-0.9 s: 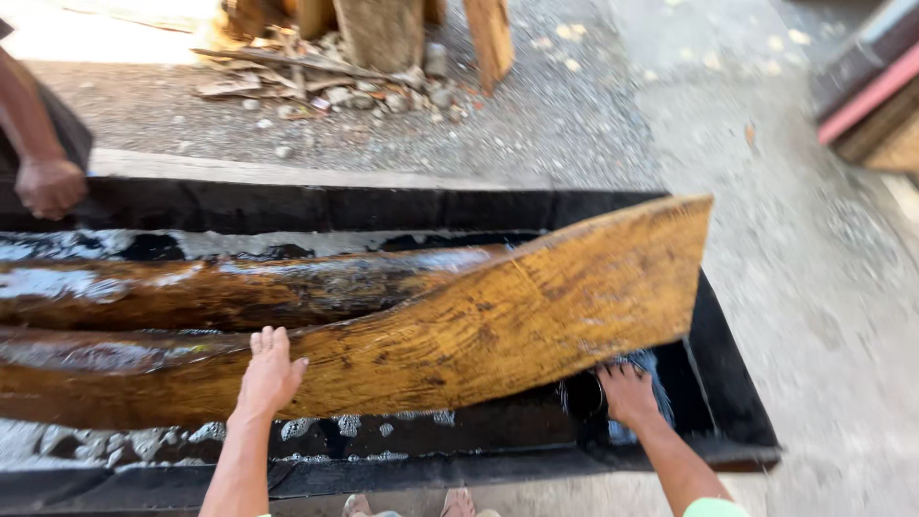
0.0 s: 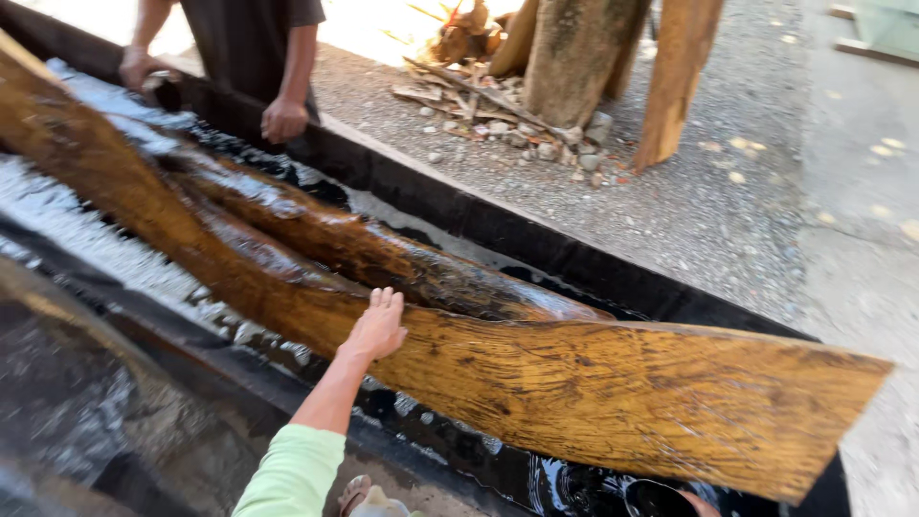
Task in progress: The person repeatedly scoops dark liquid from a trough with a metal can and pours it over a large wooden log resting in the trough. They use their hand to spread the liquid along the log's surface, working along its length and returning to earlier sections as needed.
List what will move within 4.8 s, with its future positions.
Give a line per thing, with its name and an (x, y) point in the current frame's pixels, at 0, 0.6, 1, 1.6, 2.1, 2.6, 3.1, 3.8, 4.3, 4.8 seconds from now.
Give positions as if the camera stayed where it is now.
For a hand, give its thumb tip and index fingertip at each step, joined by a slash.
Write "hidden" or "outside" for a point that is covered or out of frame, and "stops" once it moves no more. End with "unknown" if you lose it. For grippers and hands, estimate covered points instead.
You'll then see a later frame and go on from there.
metal can with dark interior and yellow label remnants: (661, 501) (566, 421) (447, 377) (332, 321) (290, 306) (241, 283) (181, 215) (199, 264) (157, 230) (103, 208)
left hand: (406, 328)/(399, 287) (403, 327)/(404, 287) (354, 333)/(358, 288) (295, 311)/(299, 271) (268, 312)/(280, 275) (231, 287)/(249, 254) (177, 236)/(188, 201) (167, 280)/(178, 254) (157, 273)/(126, 218) (102, 222)/(77, 187)
right hand: outside/(658, 469) (556, 450)/(556, 399) (438, 399)/(462, 353) (325, 349)/(353, 299) (283, 331)/(313, 284) (224, 306)/(267, 270) (169, 231)/(205, 195) (179, 278)/(229, 244) (122, 241)/(186, 230) (104, 221)/(154, 219)

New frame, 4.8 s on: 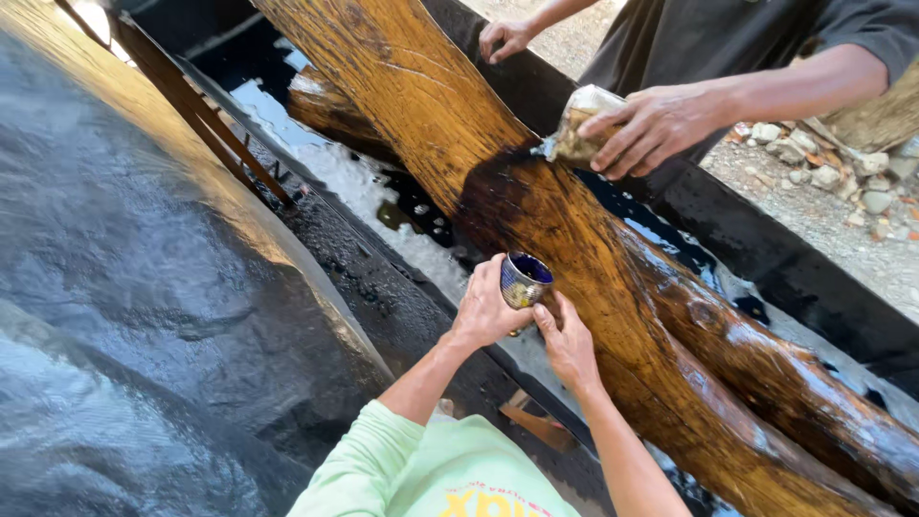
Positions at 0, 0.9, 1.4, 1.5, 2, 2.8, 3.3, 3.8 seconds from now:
metal can with dark interior and yellow label remnants: (524, 283) (448, 170) (474, 254) (475, 259) (413, 232) (398, 221) (345, 163) (353, 150)
left hand: (535, 311)/(500, 252) (455, 188)/(453, 120) (479, 259)/(442, 240) (475, 264)/(440, 240) (414, 211)/(398, 214) (406, 199)/(395, 206) (351, 157)/(348, 157) (355, 137)/(358, 135)
right hand: (538, 311)/(556, 293) (541, 329)/(558, 286) (484, 278)/(499, 263) (485, 277)/(502, 266) (505, 321)/(520, 301) (586, 405)/(592, 391) (591, 389)/(598, 370) (540, 334)/(562, 300)

